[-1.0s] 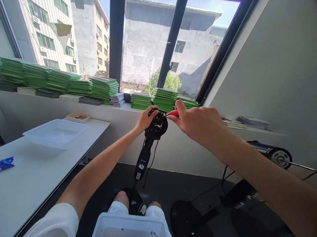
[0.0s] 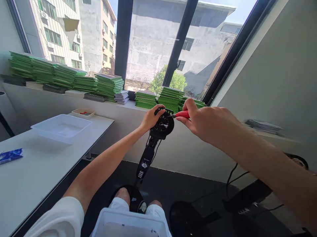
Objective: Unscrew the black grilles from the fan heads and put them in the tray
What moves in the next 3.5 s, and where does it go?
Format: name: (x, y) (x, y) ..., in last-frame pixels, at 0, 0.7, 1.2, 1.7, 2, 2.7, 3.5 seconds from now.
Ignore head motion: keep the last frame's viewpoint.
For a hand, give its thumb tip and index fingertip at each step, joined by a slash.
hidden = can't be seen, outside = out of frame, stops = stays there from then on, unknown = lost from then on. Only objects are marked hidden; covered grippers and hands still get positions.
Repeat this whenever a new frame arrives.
red-handled screwdriver: (181, 115) (181, 114) (183, 114) (184, 116) (183, 118) (188, 118) (186, 117)
right hand: (177, 116)/(183, 108) (176, 115)/(185, 113) (178, 116)/(185, 112) (180, 118)/(185, 113) (178, 119)/(181, 113) (184, 114)/(194, 117) (182, 114)/(188, 115)

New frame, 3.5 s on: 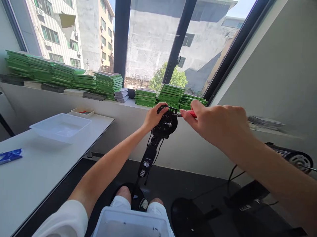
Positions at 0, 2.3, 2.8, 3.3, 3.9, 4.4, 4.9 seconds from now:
red-handled screwdriver: (189, 114) (208, 232) outside outside outside hidden hidden
left hand: (166, 107)/(168, 106) (132, 210)/(135, 211) outside/(125, 225) (120, 236)/(125, 223) (121, 236)/(129, 223) (119, 234)/(125, 234) outside
right hand: (185, 111)/(191, 112) outside/(210, 228) unknown

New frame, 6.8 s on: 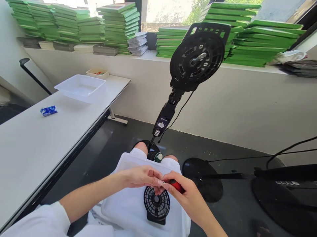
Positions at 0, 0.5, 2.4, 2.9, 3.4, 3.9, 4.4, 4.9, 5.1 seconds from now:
red-handled screwdriver: (175, 185) (175, 187) hidden (205, 45) (201, 49) (204, 47) (205, 52) (210, 48) (213, 47)
left hand: (164, 185)/(164, 188) (159, 175)/(162, 178) (172, 111)/(176, 104) (192, 66)/(189, 40) (189, 66)/(187, 43) (192, 66)/(188, 47) (193, 70)/(190, 52) (196, 68)/(192, 51) (197, 69)/(193, 51)
right hand: (162, 181)/(160, 184) (163, 185)/(165, 189) unknown

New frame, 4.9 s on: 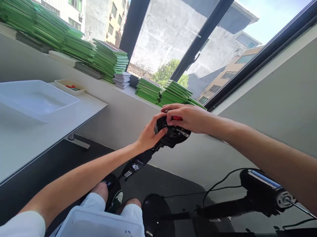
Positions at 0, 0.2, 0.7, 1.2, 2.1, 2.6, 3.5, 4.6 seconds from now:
red-handled screwdriver: (177, 118) (178, 118) (178, 117) (176, 111) (197, 101) (192, 105) (185, 125) hidden
left hand: (168, 128)/(166, 115) (168, 129)/(167, 115) (167, 128)/(167, 114) (167, 123)/(168, 118) (168, 122)/(162, 111) (167, 121)/(162, 111) (164, 119)/(165, 112) (163, 120)/(165, 115)
right hand: (170, 120)/(171, 125) (170, 121)/(171, 125) (169, 119)/(171, 124) (167, 117)/(170, 106) (201, 70)/(199, 103) (192, 79)/(195, 108) (183, 131)/(182, 125) (189, 123)/(190, 114)

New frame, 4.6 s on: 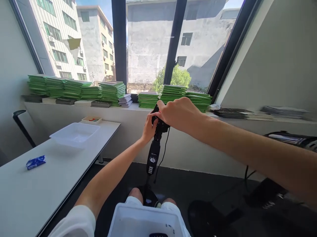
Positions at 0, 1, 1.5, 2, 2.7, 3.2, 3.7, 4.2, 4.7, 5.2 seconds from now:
right hand: (158, 114)/(162, 109) (153, 113)/(156, 106) (156, 112)/(161, 107) (153, 111)/(156, 106) (153, 112)/(159, 108) (155, 117)/(158, 109) (153, 114)/(158, 107) (154, 113)/(161, 109) unknown

